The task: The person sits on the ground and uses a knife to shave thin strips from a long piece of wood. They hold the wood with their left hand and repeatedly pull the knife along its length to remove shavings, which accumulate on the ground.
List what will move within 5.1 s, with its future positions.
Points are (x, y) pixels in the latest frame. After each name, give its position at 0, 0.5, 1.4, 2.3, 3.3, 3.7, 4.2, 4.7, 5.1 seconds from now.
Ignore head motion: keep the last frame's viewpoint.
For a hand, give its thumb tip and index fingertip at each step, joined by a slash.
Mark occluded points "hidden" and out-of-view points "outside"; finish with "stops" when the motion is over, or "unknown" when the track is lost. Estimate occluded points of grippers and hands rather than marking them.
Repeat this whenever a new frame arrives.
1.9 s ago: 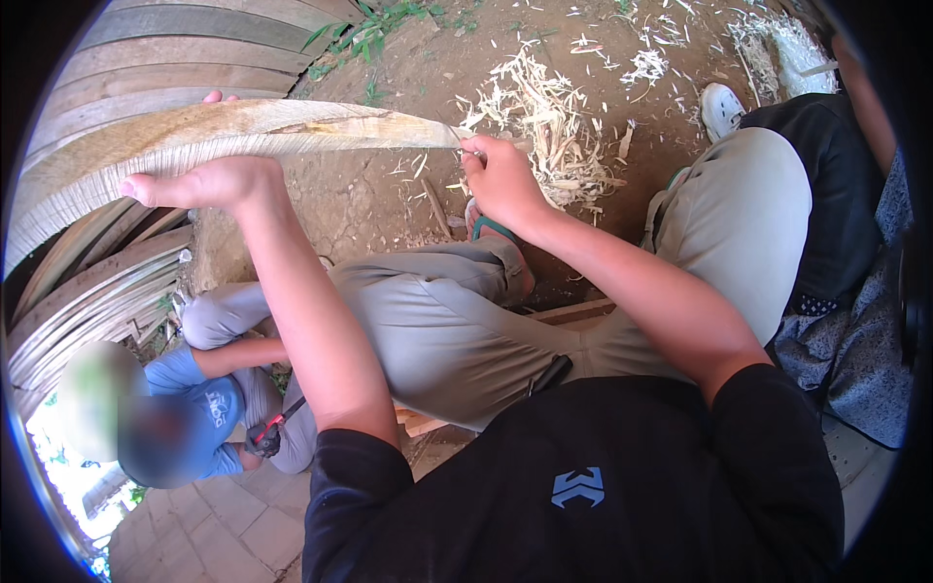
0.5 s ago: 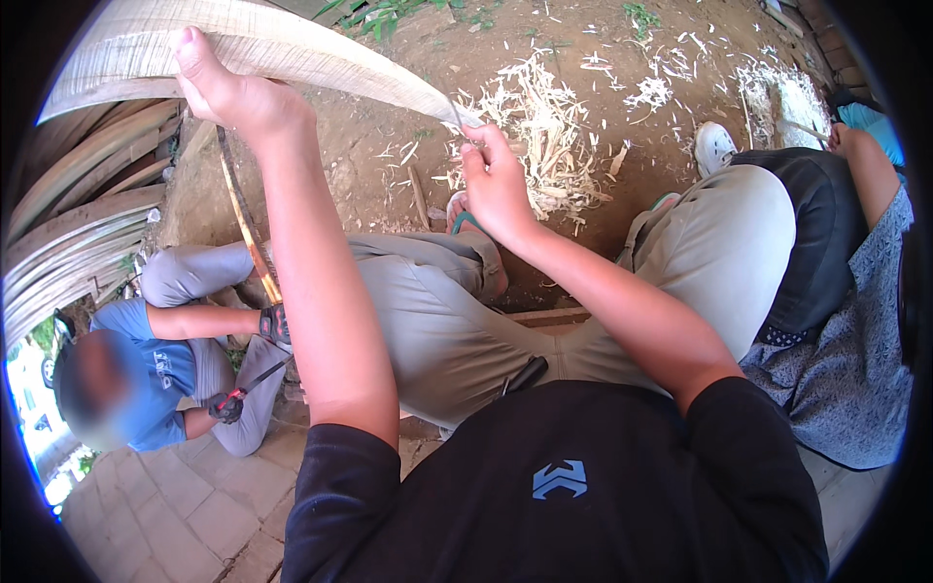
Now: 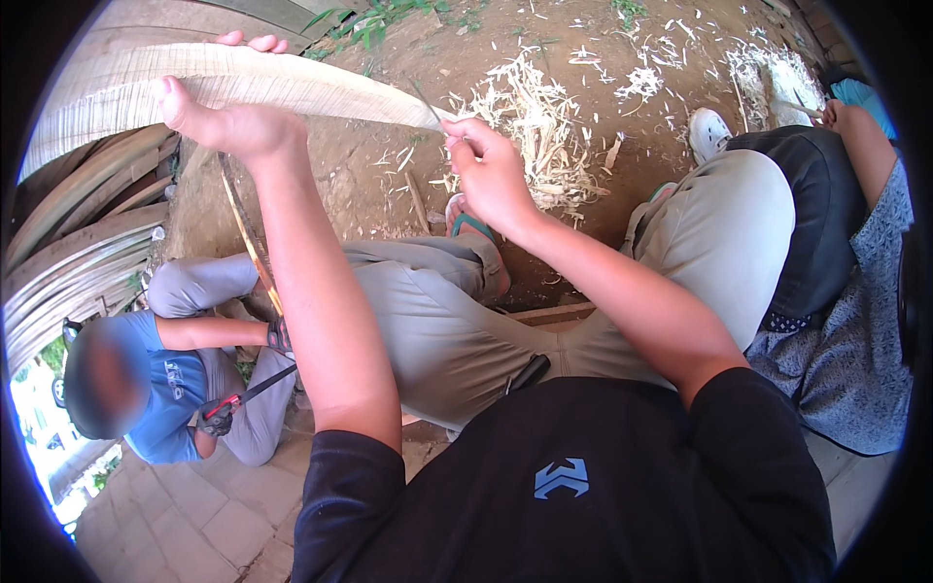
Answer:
small wooden-handled knife: (442, 122) (454, 127) (460, 130) (446, 130) (474, 137) (452, 129) (462, 131) (464, 132) (486, 140)
left hand: (159, 92)/(217, 37) (155, 98)/(211, 45) (153, 109)/(213, 42) (149, 118)/(209, 42) (153, 115)/(212, 41) (155, 110)/(206, 45) (155, 109)/(207, 43) (159, 111)/(207, 46) (159, 103)/(208, 46)
right hand: (451, 142)/(442, 132) (455, 138)/(444, 130) (461, 136)/(450, 135) (450, 144)/(439, 135) (473, 138)/(463, 133) (456, 142)/(446, 131) (461, 144)/(451, 140) (465, 145)/(455, 139) (492, 145)/(486, 143)

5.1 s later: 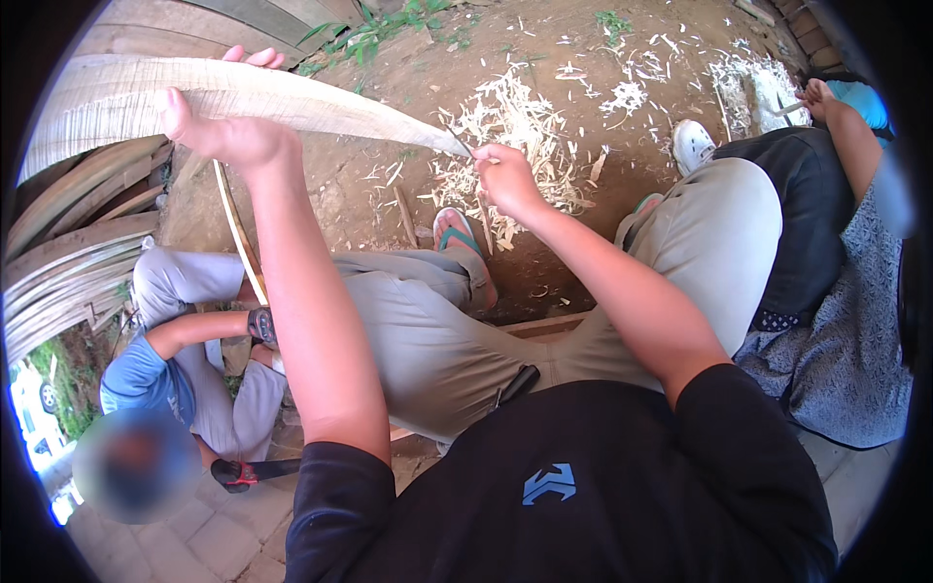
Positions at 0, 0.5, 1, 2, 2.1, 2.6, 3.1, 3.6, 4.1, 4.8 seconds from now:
long pale wooden plank: (236, 90) (239, 93) (270, 104) (265, 108) (268, 108) (246, 110) (242, 104) (249, 94) (251, 104) (238, 118)
small wooden-handled knife: (472, 154) (537, 168) (469, 155) (463, 154) (460, 150) (449, 151) (462, 158) (508, 184) (512, 182) (447, 222)
left hand: (163, 103)/(210, 53) (168, 108)/(215, 61) (156, 119)/(198, 55) (149, 124)/(196, 60) (144, 136)/(193, 60) (144, 131)/(198, 63) (152, 128)/(188, 69) (153, 110)/(191, 61) (142, 127)/(188, 64) (136, 145)/(191, 77)
right hand: (478, 160)/(472, 158) (535, 179)/(538, 171) (472, 168)/(467, 162) (467, 167)/(460, 162) (461, 161)/(454, 154) (459, 169)/(453, 165) (463, 173)/(458, 166) (511, 201)/(515, 196) (520, 198)/(520, 181) (392, 489)/(435, 426)

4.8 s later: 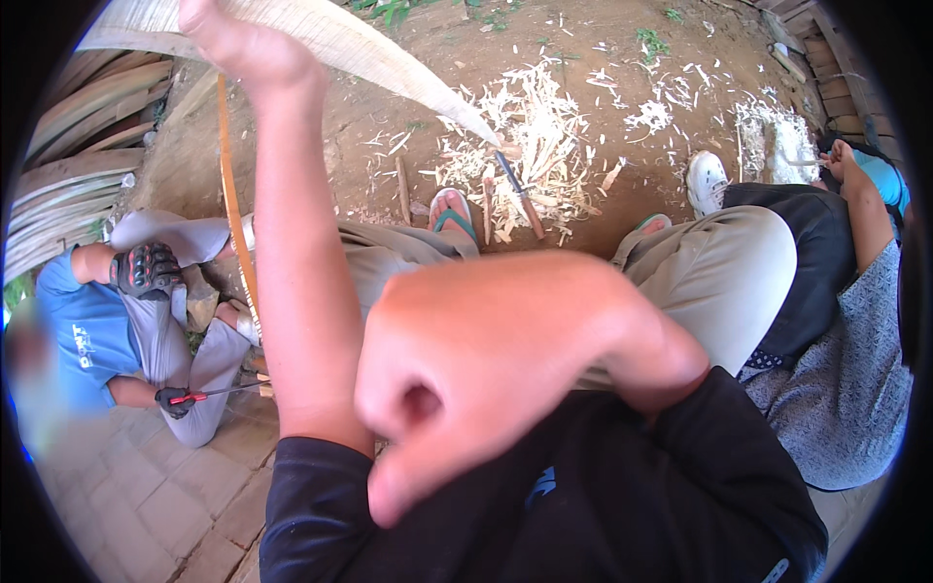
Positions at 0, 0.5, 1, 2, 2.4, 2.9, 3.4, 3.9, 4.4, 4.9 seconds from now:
long pale wooden plank: (289, 19) (316, 10) (313, 12) (315, 27) (320, 15) (308, 4) (302, 5) (266, 12) (275, 10) outside
small wooden-handled knife: (520, 194) (520, 194) (520, 194) (525, 190) (527, 192) (527, 193) (526, 191) (562, 145) (566, 115) (524, 98)
left hand: (161, 18)/outside (172, 21)/outside outside outside outside outside outside (191, 7)/outside (191, 5)/outside outside
right hand: (405, 500)/(457, 427) outside/(521, 519) outside/(486, 491) (528, 204)/(538, 200) (532, 208)/(546, 203) (536, 208)/(542, 194) (527, 209)/(536, 196) (576, 151)/(574, 137) (576, 150)/(578, 130) (533, 157)/(522, 132)

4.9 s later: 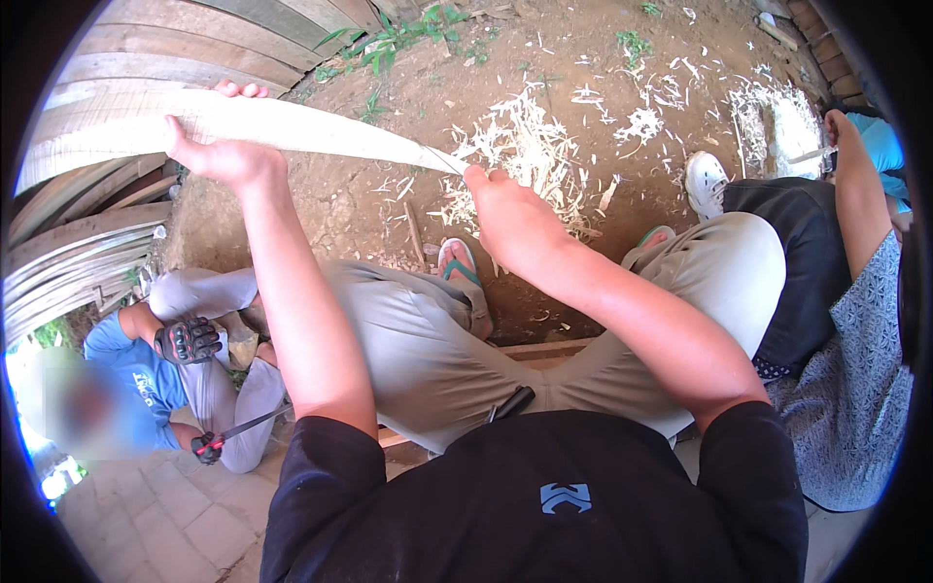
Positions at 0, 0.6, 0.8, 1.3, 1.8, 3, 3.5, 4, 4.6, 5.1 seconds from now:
long pale wooden plank: (233, 118) (234, 118) (236, 115) (218, 111) (218, 121) (318, 148) (243, 120) (246, 117) (242, 121) (244, 113)
small wooden-handled knife: (459, 172) (486, 175) (484, 177) (435, 155) (429, 162) (434, 146) (439, 157) (426, 159) (427, 159) (441, 162)
left hand: (160, 130)/(215, 85) (150, 151)/(208, 82) (148, 156)/(216, 74) (151, 156)/(225, 66) (148, 162)/(221, 70) (151, 147)/(192, 69) (151, 161)/(202, 71) (147, 157)/(219, 72) (154, 154)/(182, 86) (155, 149)/(189, 79)
right hand: (495, 209)/(483, 186) (504, 193)/(512, 177) (503, 195)/(514, 190) (465, 190)/(444, 157) (458, 204)/(440, 163) (464, 197)/(448, 153) (473, 211)/(461, 166) (468, 224)/(455, 171) (451, 218)/(438, 168) (462, 205)/(449, 163)

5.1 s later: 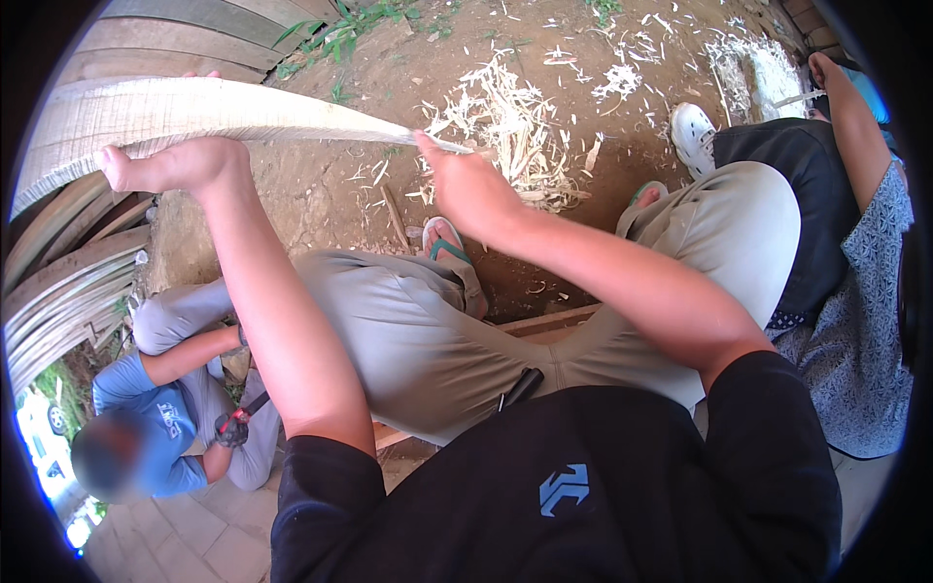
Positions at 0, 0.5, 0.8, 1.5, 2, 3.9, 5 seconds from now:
long pale wooden plank: (197, 108) (193, 113) (192, 116) (193, 107) (199, 108) (297, 141) (199, 135)
left hand: (106, 160)/(139, 85) (101, 171)/(152, 83) (102, 170)/(149, 82) (106, 157)/(139, 75) (105, 153)/(140, 70) (101, 165)/(121, 77) (103, 201)/(147, 109)
right hand: (440, 175)/(421, 134) (436, 172)/(418, 136) (442, 178)/(428, 142) (439, 172)/(421, 135) (449, 172)/(435, 139) (456, 170)/(445, 140) (444, 215)/(434, 152)

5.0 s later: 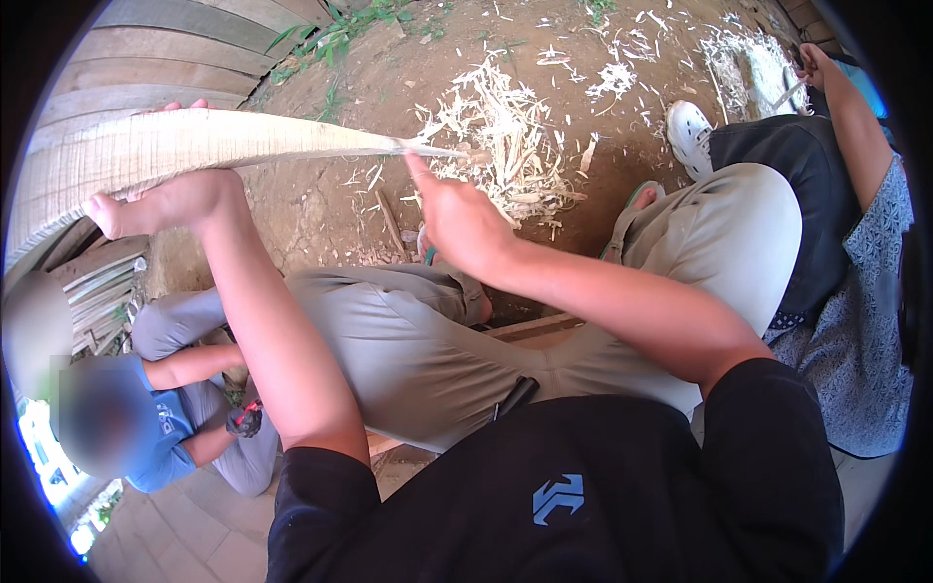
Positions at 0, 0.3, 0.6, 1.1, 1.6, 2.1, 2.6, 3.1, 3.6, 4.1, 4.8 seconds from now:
long pale wooden plank: (189, 140) (192, 142) (190, 152) (188, 151) (189, 150) (187, 149) (185, 132) (233, 111) (244, 145) (210, 119) (204, 136)
small wooden-handled knife: (404, 149) (411, 146) (436, 153) (423, 151) (426, 154) (455, 175) (509, 159) (474, 126) (453, 141) (451, 148) (438, 147)
left hand: (95, 208)/(139, 114) (92, 225)/(146, 117) (91, 234)/(147, 100) (92, 229)/(145, 110) (92, 227)/(146, 111) (91, 219)/(144, 114) (104, 175)/(146, 95) (136, 114)/(139, 96) (142, 121)/(153, 90) (134, 131)/(174, 84) (126, 153)/(174, 90)
right hand: (440, 218)/(429, 154) (447, 204)/(432, 155) (469, 198)/(451, 162) (456, 208)/(445, 160) (456, 209)/(450, 166) (472, 204)/(465, 184) (489, 183)/(504, 174) (485, 136)/(492, 142) (459, 141)/(475, 178) (453, 153)/(466, 192) (445, 148)/(463, 194)

